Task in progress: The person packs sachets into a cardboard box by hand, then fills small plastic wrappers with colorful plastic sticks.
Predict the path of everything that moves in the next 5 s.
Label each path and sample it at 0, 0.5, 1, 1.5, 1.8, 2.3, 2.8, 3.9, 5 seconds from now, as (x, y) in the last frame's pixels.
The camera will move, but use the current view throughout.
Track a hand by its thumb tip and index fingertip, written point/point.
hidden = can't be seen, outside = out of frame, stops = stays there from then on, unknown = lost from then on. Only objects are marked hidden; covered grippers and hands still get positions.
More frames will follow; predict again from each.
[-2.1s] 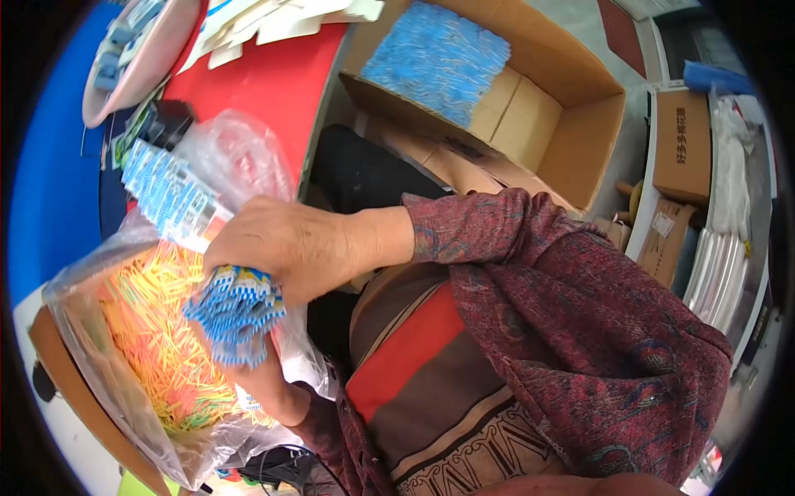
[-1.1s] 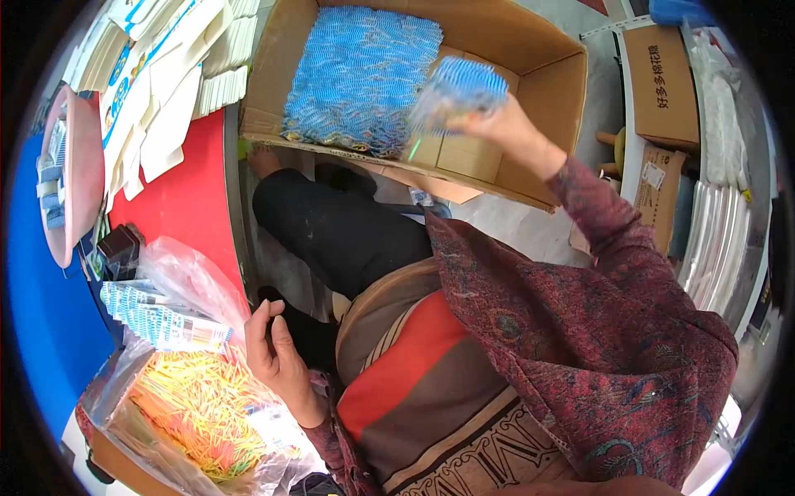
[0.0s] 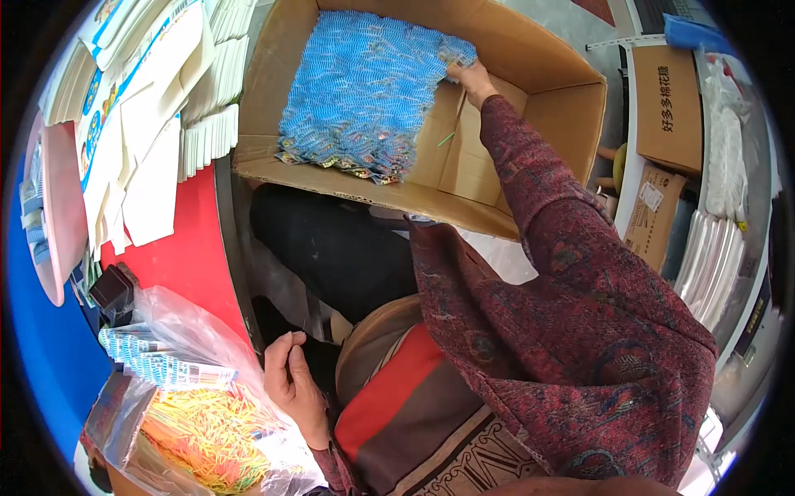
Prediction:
bundle of blue sachets: (183, 370) (183, 370) (183, 370) (183, 370) (183, 370) (183, 370) (183, 370) (184, 372) (197, 380)
green plastic stick: (445, 139) (445, 139) (445, 139) (445, 139) (442, 146) (372, 215) (220, 395) hidden (158, 383)
left hand: (295, 348)/(290, 333) (303, 338)/(301, 324) (311, 337)/(307, 321) unknown
right hand: (442, 64)/(448, 53) (449, 66)/(456, 63) (453, 74)/(457, 68) (460, 75)/(458, 74) (448, 141)/(447, 139) (446, 131)/(451, 124) (238, 351)/(206, 328) (152, 370)/(151, 360) (224, 403)/(166, 393)

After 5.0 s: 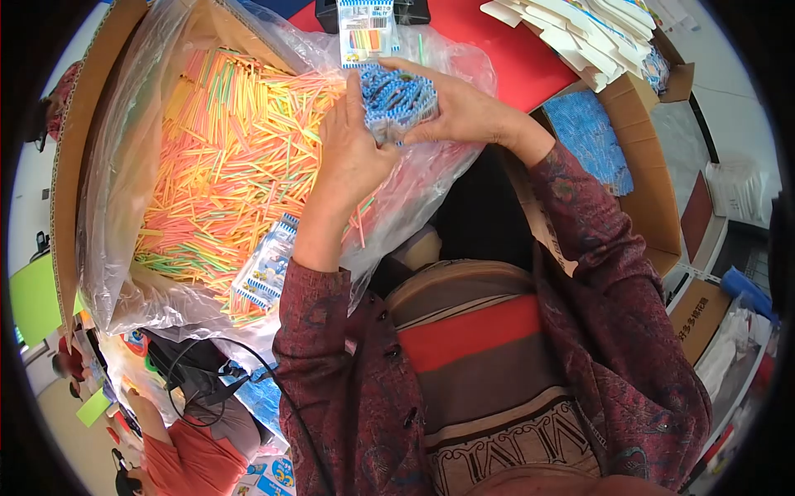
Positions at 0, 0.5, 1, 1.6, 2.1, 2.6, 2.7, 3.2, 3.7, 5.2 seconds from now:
bundle of blue sachets: (397, 102) (395, 99) (486, 127) (618, 210) (612, 200) stops
bundle of blue sachets: (366, 30) (366, 30) (366, 30) (366, 30) (366, 30) (366, 30) (366, 30) (366, 30) (366, 30) (393, 25)
left hand: (389, 134)/(352, 71) (382, 153)/(371, 101) (447, 173)/(442, 123) (511, 193)/(514, 146) (494, 178)/(493, 146) (494, 179)/(494, 152) (494, 179)/(494, 152) (493, 184)/(495, 156) (470, 173)/(472, 141) (390, 43)/(374, 19)
right hand: (403, 138)/(377, 61) (392, 142)/(379, 72) (494, 185)/(500, 99) (607, 204)/(608, 200) (599, 193)/(601, 192) (597, 187)/(610, 185) (591, 193)/(610, 189) (590, 187)/(603, 186) (608, 207)/(616, 205) (396, 49)/(407, 20)

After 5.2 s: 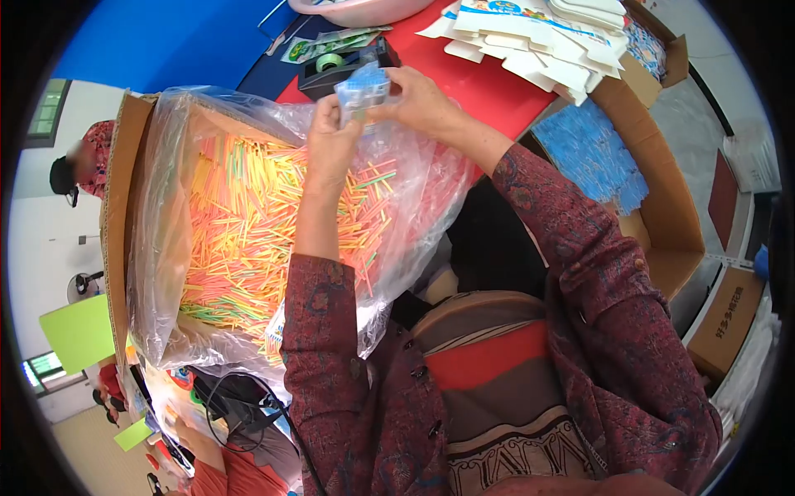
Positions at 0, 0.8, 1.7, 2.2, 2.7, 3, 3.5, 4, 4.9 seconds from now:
bundle of blue sachets: (363, 93) (522, 149) (611, 211) (608, 206) (608, 206) (608, 206) hidden hidden hidden
left hand: (363, 112)/(347, 90) (454, 178)/(439, 123) (427, 223)/(427, 190) (422, 232)/(418, 198) (426, 227)/(422, 197) (424, 226)/(420, 196) (397, 233)/(393, 204) (332, 266)/(322, 238) (314, 315)/(302, 305)
right hand: (371, 114)/(378, 82) (524, 182)/(513, 150) (603, 208)/(613, 214) (607, 208)/(616, 210) (645, 193)/(630, 190) (618, 217)/(613, 216) (594, 209)/(592, 214) (601, 209)/(601, 215) (322, 296)/(312, 290)

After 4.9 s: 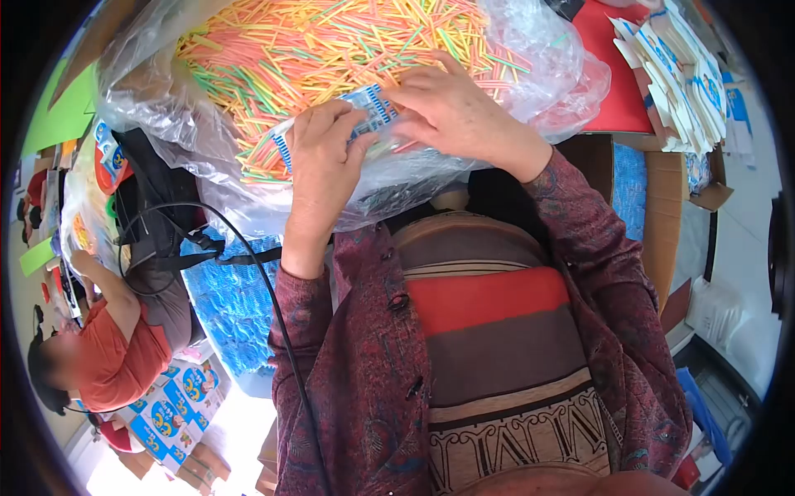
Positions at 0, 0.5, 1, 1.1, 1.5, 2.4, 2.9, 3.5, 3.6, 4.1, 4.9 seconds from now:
blue and white plastic wrapper: (354, 118) (354, 118) (354, 118) (354, 118) (365, 122) (410, 123) (418, 107) (416, 112) (413, 110) (407, 109) (383, 89)
bunch of colorful plastic sticks: hidden hidden hidden hidden hidden hidden hidden hidden hidden (439, 45) (467, 9)
left hand: (367, 136)/(363, 116) (378, 145)/(365, 121) (372, 135)/(357, 114) (366, 129)/(351, 110) (355, 122)/(348, 117) (397, 133)/(388, 110) (397, 111)/(394, 111) (397, 113)/(394, 113) (395, 112)/(392, 112) (388, 110)/(386, 109) (366, 89)/(364, 84)
right hand: (402, 119)/(394, 105) (428, 162)/(425, 154) (454, 93)/(469, 93) (452, 84)/(470, 85) (470, 83)/(465, 73) (417, 118)/(415, 114) (479, 38)/(481, 40) (442, 64)/(447, 47) (446, 61)/(448, 46) (436, 54)/(439, 43) (451, 10)/(445, 16)

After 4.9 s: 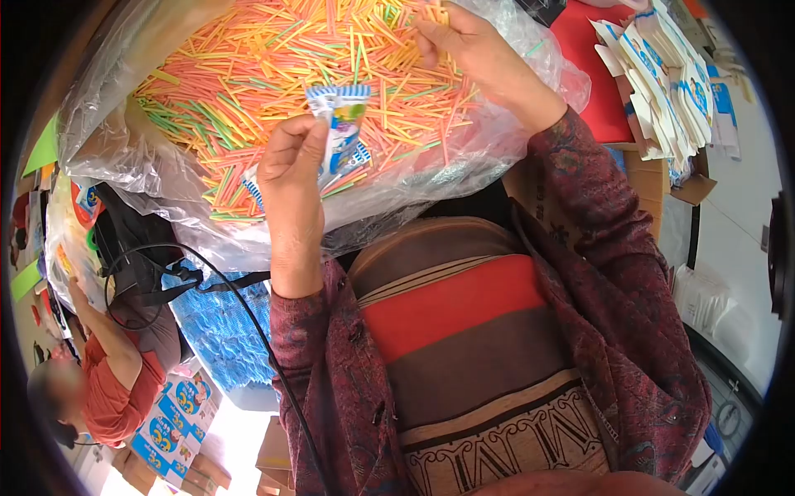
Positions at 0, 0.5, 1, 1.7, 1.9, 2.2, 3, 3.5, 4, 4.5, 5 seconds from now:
blue and white plastic wrapper: (339, 126) (335, 131) (328, 127) (371, 66) (376, 64) (369, 68) (352, 90) (415, 101) (403, 103) (399, 100) (390, 98)
bunch of colorful plastic sticks: (431, 25) (422, 32) (414, 39) (433, 33) (424, 26) (443, 45) (501, 48) (523, 15) (463, 39) (455, 45) (419, 69)
left hand: (320, 130)/(319, 123) (316, 133)/(316, 127) (317, 122)/(315, 121) (337, 67)/(355, 35) (344, 70)/(362, 27) (325, 79)/(351, 26) (329, 86)/(336, 71) (397, 105)/(388, 103) (391, 103)/(382, 102) (382, 99)/(374, 101) (376, 89)/(368, 91)
right hand: (413, 29)/(407, 33) (394, 91)/(395, 70) (402, 51)/(408, 52) (412, 11)/(400, 11) (402, 22)/(385, 30) (409, 50)/(391, 48) (493, 45)/(489, 29) outside (447, 34)/(394, 49) (439, 44)/(391, 58) (400, 69)/(377, 33)

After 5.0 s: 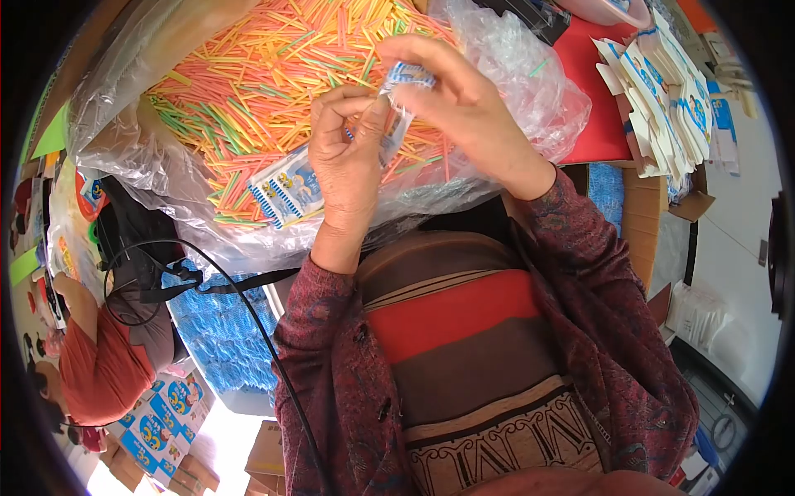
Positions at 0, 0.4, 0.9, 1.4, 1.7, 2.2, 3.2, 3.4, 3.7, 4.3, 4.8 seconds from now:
blue and white plastic wrapper: (397, 114) (409, 93) (518, 31) (500, 22) (485, 47) (485, 47) (485, 47) (485, 47) (485, 47) (485, 47) hidden
bunch of colorful plastic sticks: (426, 87) (404, 101) (489, 47) (503, 22) (503, 21) hidden hidden hidden hidden hidden hidden
blue and white plastic wrapper: hidden (334, 167) (334, 167) (334, 167) (334, 167) (331, 162) (371, 185) (379, 190) (353, 168) (327, 146) (332, 146)
left hand: (383, 104)/(375, 106) (401, 105)/(395, 100) (364, 124)/(352, 108) (315, 181)/(306, 170) (321, 167)/(307, 157) (316, 164)/(306, 161) (348, 172)/(342, 162) (371, 183)/(369, 173) (336, 171)/(334, 164) (314, 151)/(317, 147) (320, 150)/(321, 148)
right hand: (408, 86)/(388, 49) (418, 79)/(400, 57) (495, 45)/(480, 40) (521, 20)/(513, 14) (550, 29)/(546, 21) (390, 129)/(376, 121) (378, 160)/(376, 164) (381, 161)/(382, 165) (392, 129)/(396, 129) (408, 108)/(403, 94) (395, 114)/(396, 96)

